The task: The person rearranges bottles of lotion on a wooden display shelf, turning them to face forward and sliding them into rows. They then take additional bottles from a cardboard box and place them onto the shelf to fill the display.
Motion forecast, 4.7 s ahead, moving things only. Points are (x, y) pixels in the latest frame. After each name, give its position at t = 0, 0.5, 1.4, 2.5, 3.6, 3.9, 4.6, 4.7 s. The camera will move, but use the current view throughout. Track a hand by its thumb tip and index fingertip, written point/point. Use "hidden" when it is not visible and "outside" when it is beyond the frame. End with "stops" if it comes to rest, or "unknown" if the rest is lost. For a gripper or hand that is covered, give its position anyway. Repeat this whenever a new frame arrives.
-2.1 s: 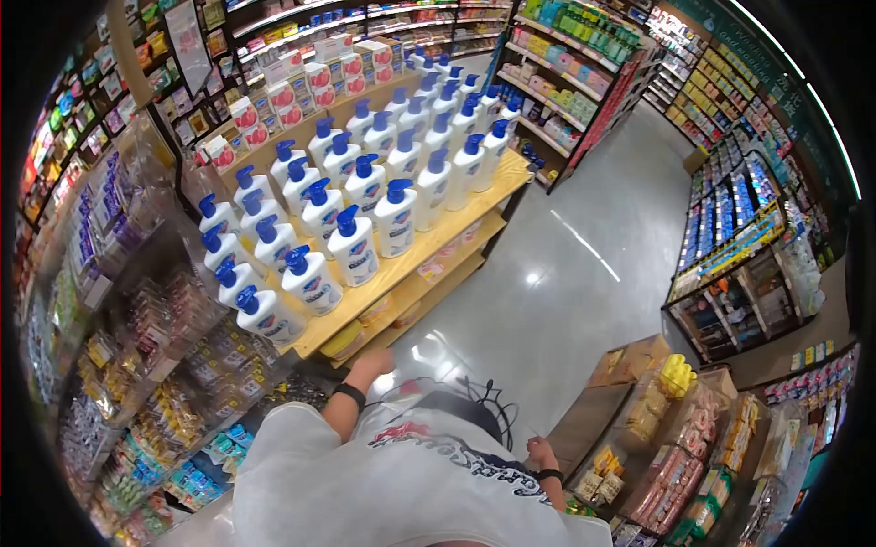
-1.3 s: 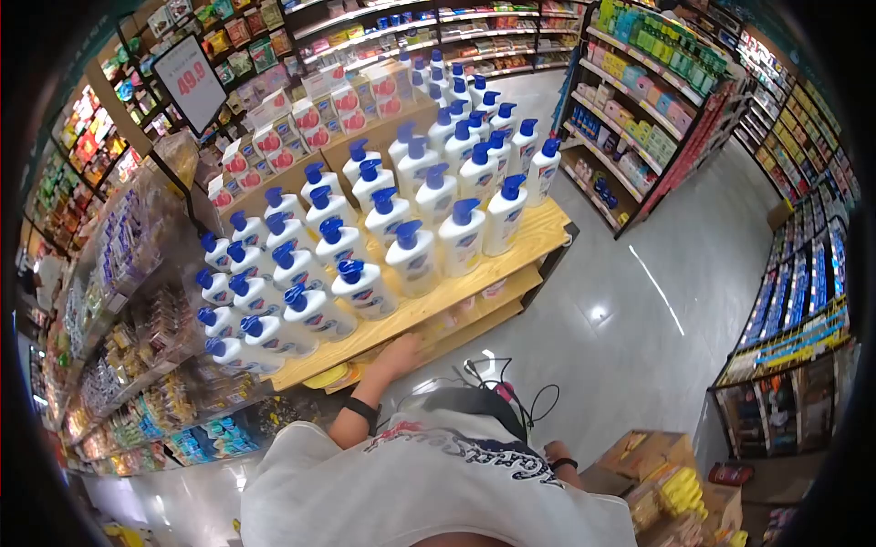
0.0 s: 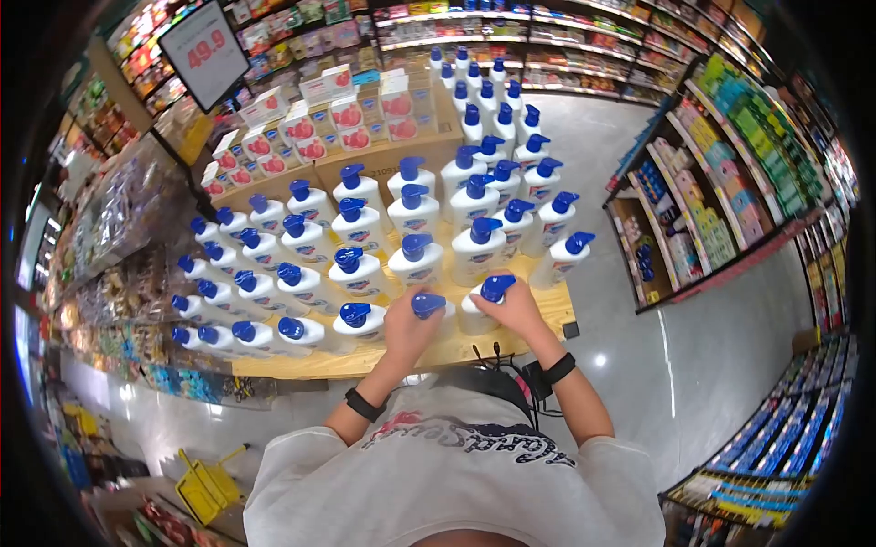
white lotion bottle with blue pump: (433, 313) (442, 291) (481, 305) (505, 305) stops
white lotion bottle with blue pump: (487, 304) (525, 304) (547, 299) (549, 284) (563, 291) stops
left hand: (439, 310)/(425, 292) (460, 271)/(446, 269) (497, 282)/(486, 282) (520, 297)/(504, 288) stops
right hand: (472, 300)/(488, 281) (521, 307)/(529, 293) (549, 300)/(557, 284) (541, 280)/(553, 270) (551, 288)/(566, 279) stops

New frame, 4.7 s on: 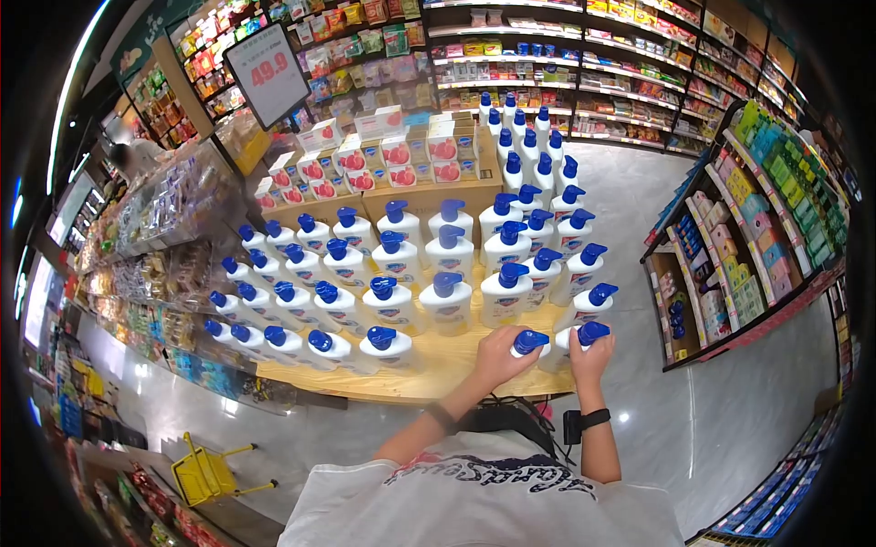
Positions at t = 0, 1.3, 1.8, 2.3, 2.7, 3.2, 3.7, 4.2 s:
white lotion bottle with blue pump: (385, 346) (390, 343) (433, 351) (450, 342) (452, 345) (451, 348) (446, 356) (445, 344)
left hand: (539, 347)/(529, 334) (404, 337)/(392, 329) (445, 347)/(437, 337) (461, 338)/(453, 326) (459, 339)/(449, 329) (458, 343)/(447, 332) (454, 351)/(447, 338) (457, 340)/(449, 332)

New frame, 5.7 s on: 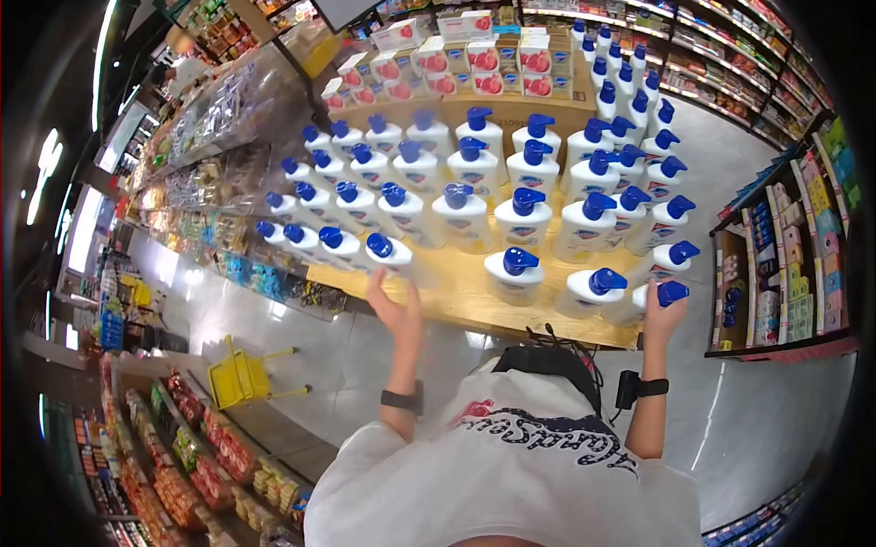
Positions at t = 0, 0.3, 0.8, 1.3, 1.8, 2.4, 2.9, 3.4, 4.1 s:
white lotion bottle with blue pump: (390, 256) (389, 255) (392, 255) (393, 256) (393, 255) (394, 253) (392, 254) (401, 260) (417, 274)
left hand: (407, 283)/(381, 270) (398, 249)/(372, 241) (404, 236)/(390, 242) (396, 240)/(381, 240) (397, 255)/(370, 244) (395, 255)/(366, 243) (395, 253)/(365, 243) (396, 254)/(378, 243) (405, 267)/(388, 241)
right hand: (650, 284)/(662, 284) (651, 283)/(663, 284) (651, 281)/(662, 284) (652, 281)/(663, 284) (652, 280)/(662, 284) (649, 283)/(663, 285) (647, 290)/(662, 287) (660, 293)/(670, 289) (670, 287)/(675, 291)

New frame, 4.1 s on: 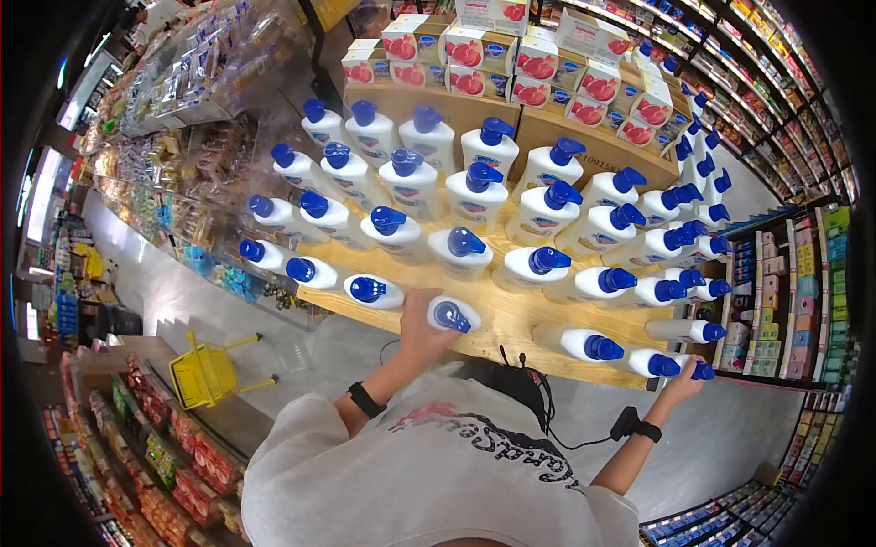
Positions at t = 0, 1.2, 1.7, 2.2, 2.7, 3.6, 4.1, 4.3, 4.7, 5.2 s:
white lotion bottle with blue pump: (453, 316) (483, 305) (474, 292) (448, 301) stops
white lotion bottle with blue pump: (323, 126) (323, 126) (323, 126) (323, 126) (323, 126) (314, 130) (276, 114) (254, 106) (223, 110) (210, 107)
white lotion bottle with blue pump: (371, 133) (371, 133) (371, 133) (371, 133) (371, 133) (371, 133) (365, 129) (363, 126) (347, 129) (324, 133)
left hand: (460, 328)/(439, 293) (460, 332)/(433, 293) (445, 338)/(425, 300) (371, 360)/(370, 348) (221, 160)/(231, 147) (314, 108)/(316, 104) (276, 82)/(274, 77) (259, 67)/(255, 60) (232, 67)/(224, 56) (216, 65)/(210, 53)
right hand: (694, 357)/(695, 357) (697, 351)/(702, 355) (697, 351)/(700, 356) (691, 361)/(702, 365) (695, 342)/(708, 339) (346, 111)/(363, 84) (366, 123)/(365, 103) (358, 120)/(357, 101) (315, 118)/(310, 105) (287, 122)/(279, 113)

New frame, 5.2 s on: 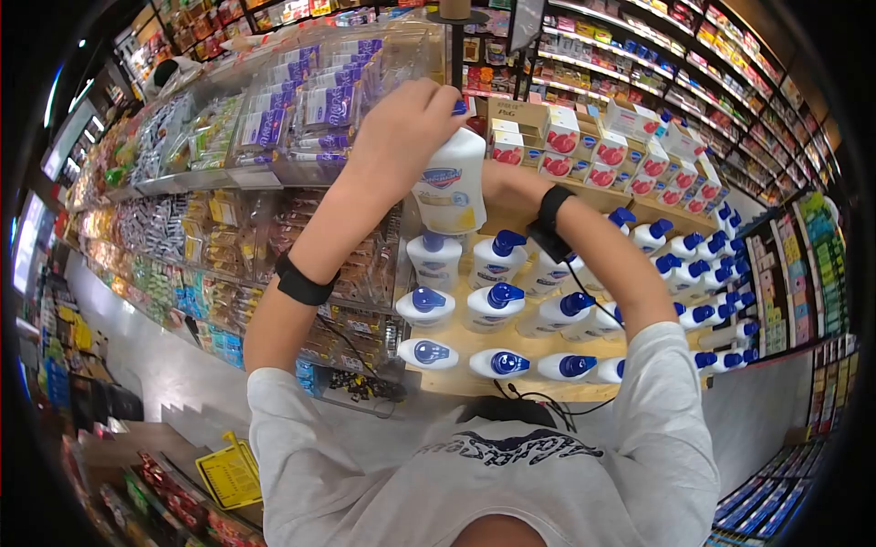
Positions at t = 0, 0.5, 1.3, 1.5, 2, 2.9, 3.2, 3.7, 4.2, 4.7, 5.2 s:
white lotion bottle with blue pump: (450, 175) (537, 195) (550, 204) (537, 206) (514, 218) (522, 216) (510, 216) stops
white lotion bottle with blue pump: (485, 218) (470, 223) (470, 223) (470, 223) (470, 223) (470, 223) (468, 219) (458, 212) (450, 213) (450, 212) (446, 208)
left hand: (456, 119)/(450, 98) (550, 122)/(543, 96) (557, 162)/(553, 148) (543, 180)/(539, 166) (521, 206)/(518, 191) (518, 209)/(525, 187) (467, 191)/(480, 170) (444, 201)/(454, 187) (434, 208)/(449, 184) (433, 200)/(443, 188) (471, 211)/(470, 178)
right hand: (454, 204)/(431, 190) (538, 205)/(516, 143) (599, 213)/(599, 198) (580, 216)/(576, 207) (582, 201)/(580, 184) (550, 209)/(550, 193) (516, 204)/(513, 192) (513, 204)/(510, 191) (516, 202)/(510, 194) (596, 249)/(596, 236) (689, 395)/(697, 389)

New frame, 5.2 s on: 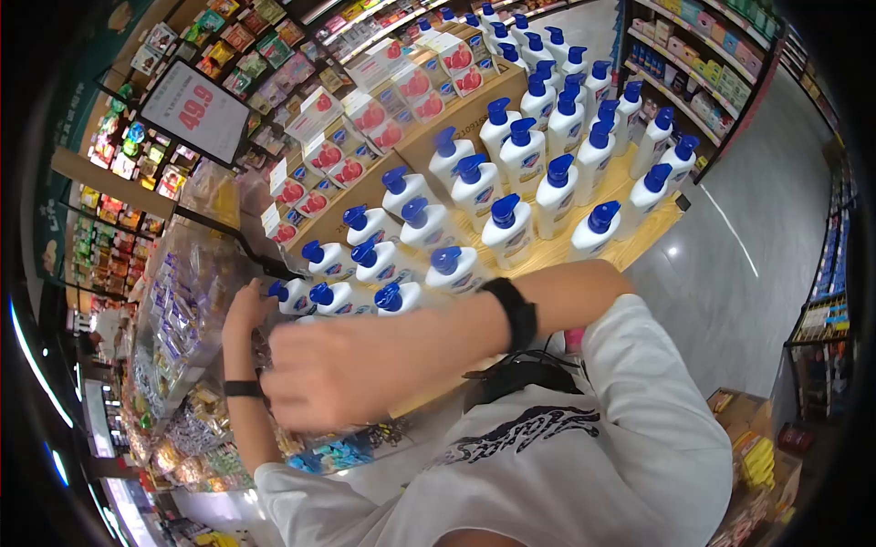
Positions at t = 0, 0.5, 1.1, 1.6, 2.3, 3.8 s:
left hand: (274, 304)/(262, 282) (420, 366)/(405, 340) (503, 326)/(478, 302) (501, 327)/(476, 303) (503, 329)/(477, 303) outside
right hand: (312, 407)/(308, 401) (671, 464)/(632, 483) (763, 284)/(752, 281) (774, 283)/(767, 282) (754, 318)/(755, 339) (486, 327)/(476, 305)

